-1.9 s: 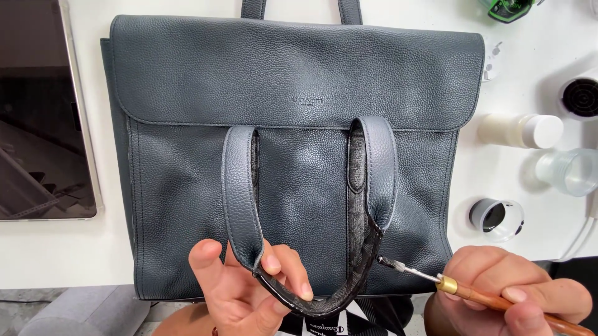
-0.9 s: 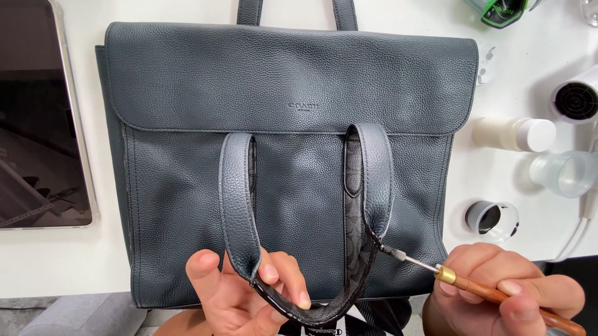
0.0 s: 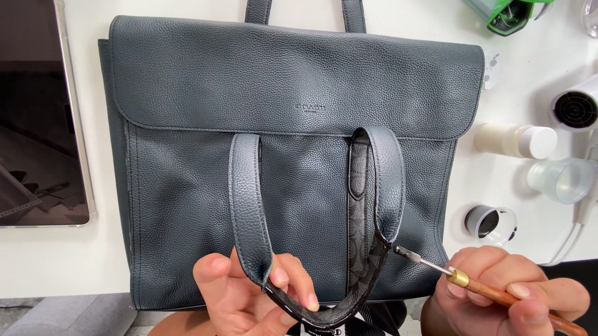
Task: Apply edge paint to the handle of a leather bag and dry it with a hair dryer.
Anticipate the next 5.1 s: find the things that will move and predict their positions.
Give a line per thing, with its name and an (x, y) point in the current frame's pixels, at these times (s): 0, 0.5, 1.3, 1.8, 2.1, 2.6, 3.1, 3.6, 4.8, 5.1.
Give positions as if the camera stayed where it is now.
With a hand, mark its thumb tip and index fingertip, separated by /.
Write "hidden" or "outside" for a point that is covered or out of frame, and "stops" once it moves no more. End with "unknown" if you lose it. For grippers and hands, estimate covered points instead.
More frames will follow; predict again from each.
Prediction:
wooden-handled edge paint applicator: (491, 293) (515, 304) (495, 308) (531, 322) (491, 308) (542, 285) (583, 307) (576, 273) outside outside
dark blue-grey leather bag: (292, 166) (274, 169) (267, 161) (265, 159) (266, 158) (263, 174) (314, 201) (309, 203) (316, 191) (309, 175)
left hand: (292, 308)/(220, 257) (230, 284)/(278, 281) (237, 277)/(279, 277) (238, 279)/(276, 279) (236, 278)/(271, 280) (271, 299)/(198, 273) (291, 294)/(229, 257) (280, 274)/(227, 242) (277, 250)/(225, 223) (264, 232)/(211, 201)
right hand: (532, 300)/(524, 295) (583, 317)/(567, 306) (502, 279)/(540, 322) outside (513, 288)/(549, 321) outside/(585, 295) outside/(581, 324) (596, 286)/(586, 275) outside outside

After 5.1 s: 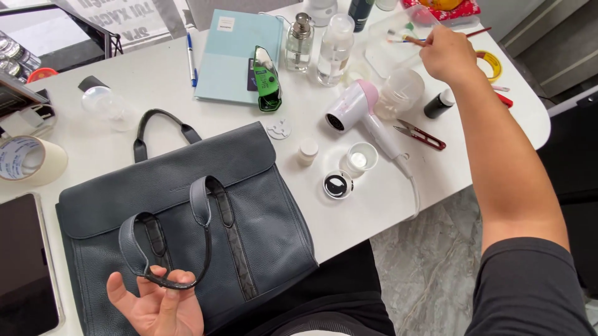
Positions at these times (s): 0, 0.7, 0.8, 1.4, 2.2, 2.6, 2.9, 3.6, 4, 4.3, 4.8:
wooden-handled edge paint applicator: (418, 41) (405, 21) (398, 25) (392, 41) (381, 75) (380, 68) (374, 62) stops
pink and white hair dryer: (356, 107) (356, 107) (356, 107) (356, 107) (356, 107) (356, 107) (356, 107) (356, 107) (351, 100) (380, 93) (223, 187)
dark blue-grey leather bag: (187, 235) (190, 239) (191, 239) (186, 240) (187, 241) (181, 244) (182, 244) (180, 246) (171, 249) (169, 253) (165, 254)
left hand: (169, 285)/(120, 279) (176, 286)/(122, 271) (178, 281)/(125, 265) (176, 280)/(122, 265) (177, 283)/(125, 266) (175, 282)/(124, 266) (175, 283)/(123, 265) (177, 284)/(128, 266) (176, 285)/(133, 265) (170, 287)/(138, 263) (166, 286)/(143, 260)
right hand: (424, 53)/(429, 48) (392, 51)/(406, 51) (386, 56)/(400, 57) (381, 62)/(393, 70) (392, 77)/(402, 73) (408, 74)/(423, 71) (417, 70)/(431, 67) (380, 145)/(384, 122) (375, 137)/(375, 120) (396, 143)/(395, 133) (247, 229)/(243, 211)

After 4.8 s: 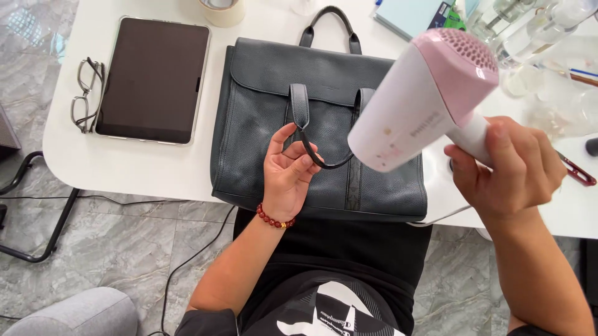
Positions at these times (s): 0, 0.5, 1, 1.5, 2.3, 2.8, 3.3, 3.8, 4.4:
pink and white hair dryer: (430, 98) (374, 138) (350, 115) (432, 79) (383, 130) (400, 101) (409, 90) (386, 138) (430, 136)
dark blue-grey leather bag: (320, 129) (318, 130) (329, 127) (340, 122) (336, 117) (333, 114) (333, 117) (332, 117) (327, 113)
left hand: (307, 155)/(296, 123) (307, 155)/(301, 127) (311, 149)/(306, 126) (313, 146)/(308, 121) (316, 145)/(309, 121) (317, 148)/(307, 132) (320, 149)/(308, 135) stops
right hand: (451, 144)/(500, 118) (399, 141)/(446, 121) (395, 104)/(411, 83) (451, 70)/(481, 54) (390, 97)/(415, 86) (401, 86)/(427, 76) (408, 76)/(435, 66) (385, 108)/(404, 87) (421, 89)/(446, 75)

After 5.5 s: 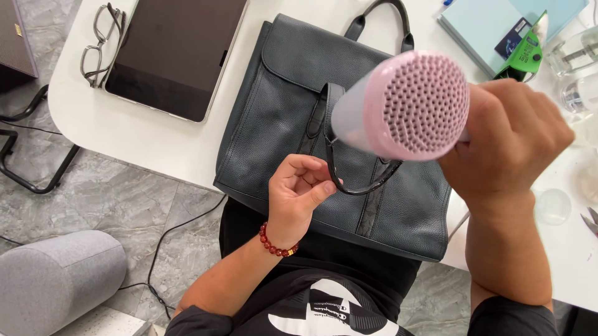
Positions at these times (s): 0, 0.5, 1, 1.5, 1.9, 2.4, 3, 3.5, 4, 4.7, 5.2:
pink and white hair dryer: (404, 107) (399, 155) (471, 178) (451, 194) (415, 191) (436, 150) (447, 162) (405, 202) (423, 187) (469, 155) (471, 149)
dark blue-grey leather bag: (341, 135) (351, 133) (353, 133) (351, 136) (350, 137) (353, 137) (358, 140) (356, 143) (354, 143) (342, 146) (339, 148)
left hand: (331, 185)/(321, 170) (330, 184)/(318, 166) (331, 181)/(318, 163) (334, 178)/(321, 161) (334, 177)/(321, 162) (336, 175)/(321, 160) (337, 174)/(322, 161) (335, 175)/(322, 161) (338, 172)/(325, 152) (346, 148)/(328, 134) (345, 150)/(330, 139)
right hand: (425, 100)/(453, 104) (419, 121)/(446, 115) (478, 157)/(498, 134) (452, 159)/(483, 135) (438, 136)/(473, 128) (464, 127)/(512, 132) (484, 129)/(522, 148) (447, 144)/(476, 164) (454, 138)/(493, 150) (487, 120)/(518, 119) unknown

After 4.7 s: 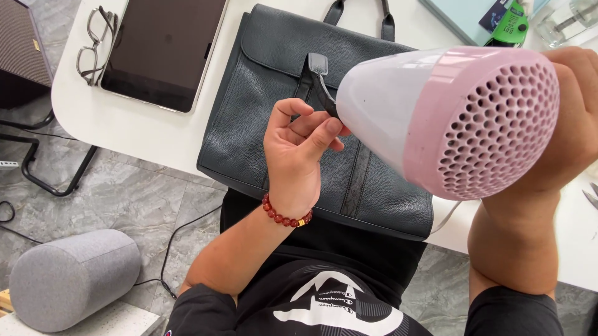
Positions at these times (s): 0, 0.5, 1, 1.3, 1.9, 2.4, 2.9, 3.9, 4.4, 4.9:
pink and white hair dryer: (453, 119) (455, 113) (456, 107) (457, 103) (464, 94) (394, 169) (352, 151) (368, 200) (439, 195) (440, 191)
dark blue-grey leather bag: (327, 121) (324, 123) (333, 122) (335, 119) (336, 122) (341, 120) (341, 120) (334, 113) (327, 109) (328, 111)
left hand: (330, 122)/(313, 109) (329, 124)/(314, 115) (330, 125)/(314, 118) (326, 125)/(311, 119) (312, 160)/(298, 146) (305, 172)/(298, 156) (308, 176)/(298, 160) (300, 170)/(292, 163) (300, 179)/(292, 166) (304, 186)/(295, 175)

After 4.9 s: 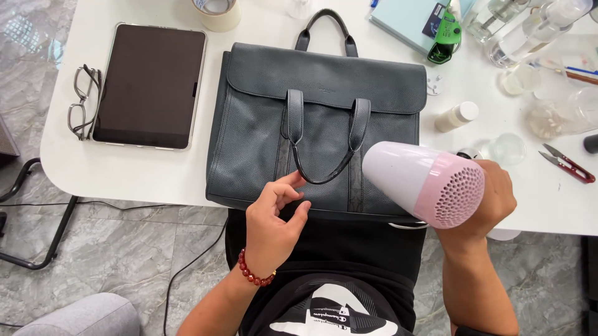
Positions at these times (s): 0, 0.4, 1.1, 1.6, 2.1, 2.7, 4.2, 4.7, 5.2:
pink and white hair dryer: (426, 185) (421, 175) (407, 193) (437, 169) (417, 206) (437, 178) hidden hidden (424, 119)
dark blue-grey leather bag: (316, 133) (318, 133) (316, 130) (315, 129) (313, 127) (311, 128) (280, 118) (280, 115) (295, 121)
left hand: (307, 203)/(298, 195) (299, 201)/(294, 197) (303, 199)/(294, 197) (305, 199)/(295, 198) (304, 199)/(292, 194) (301, 200)/(291, 196) (289, 189)/(274, 181) (292, 184)/(275, 179) (299, 197)/(281, 185)
right hand: (440, 161)/(460, 165) (422, 167)/(444, 169) (423, 175)/(440, 170) (427, 165)/(441, 160) (420, 174)/(435, 171) (440, 164)/(452, 156) unknown

